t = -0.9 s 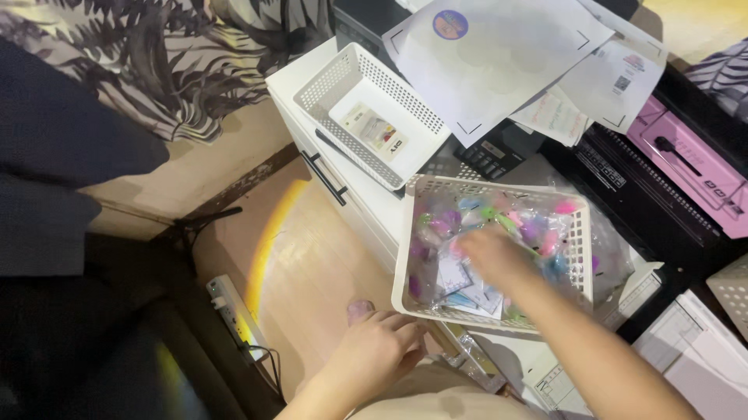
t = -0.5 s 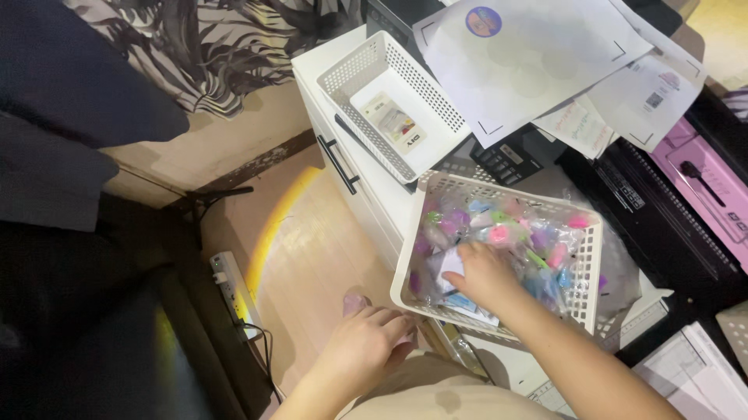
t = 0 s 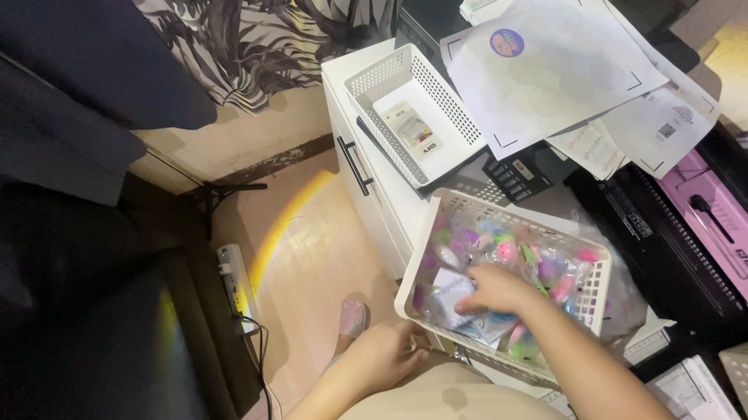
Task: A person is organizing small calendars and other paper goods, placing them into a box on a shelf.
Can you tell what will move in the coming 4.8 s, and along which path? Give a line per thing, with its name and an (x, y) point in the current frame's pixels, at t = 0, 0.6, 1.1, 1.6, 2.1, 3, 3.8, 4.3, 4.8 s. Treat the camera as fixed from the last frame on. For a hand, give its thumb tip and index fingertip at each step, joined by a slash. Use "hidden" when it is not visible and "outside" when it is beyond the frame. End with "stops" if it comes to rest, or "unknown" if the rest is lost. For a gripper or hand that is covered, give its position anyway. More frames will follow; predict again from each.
stack of packaged notepads and small calendars: (470, 308) (556, 233) (447, 255) (397, 271) (355, 277) (409, 271) (474, 294) (419, 248) (470, 259)
small white calendar with script lettering: hidden hidden hidden hidden (482, 286) (552, 233) (522, 287) hidden hidden
left hand: (422, 358)/(424, 345) (438, 317)/(437, 287) (447, 265)/(429, 247) (384, 281)/(387, 267) (346, 291)/(360, 280) (401, 281)/(397, 257) (465, 308)/(453, 257) (422, 267)/(406, 233) (465, 282)/(458, 253)
right hand: (458, 318)/(473, 301) (564, 258)/(565, 218) (499, 259)/(487, 258) (475, 269)/(487, 266) (486, 313)/(484, 292) (568, 266)/(569, 262) (533, 289)/(519, 272) (554, 299)/(536, 283) (498, 288)/(485, 270)

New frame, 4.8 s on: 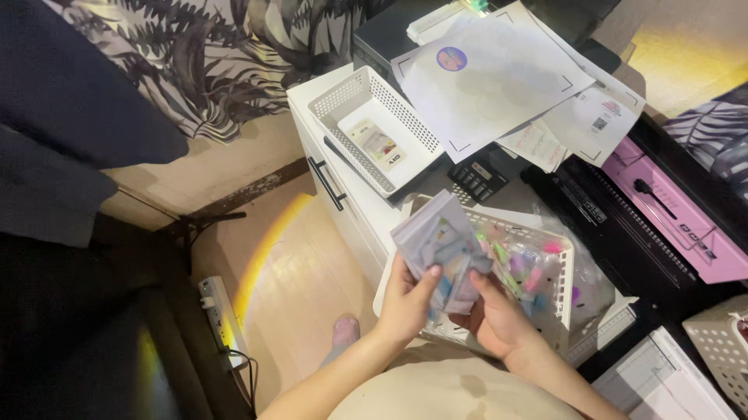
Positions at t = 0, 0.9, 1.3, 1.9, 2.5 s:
stack of packaged notepads and small calendars: (442, 252) (446, 270) (402, 259) (435, 276) (446, 290)
left hand: (438, 273)/(430, 248) (433, 269)/(427, 257) (386, 249)/(384, 237) (413, 266)/(427, 267) (433, 308)/(438, 286)
right hand: (471, 278)/(458, 263) (480, 286)/(463, 272) (481, 298)/(471, 279) (488, 259)/(433, 254) (484, 265)/(442, 268)

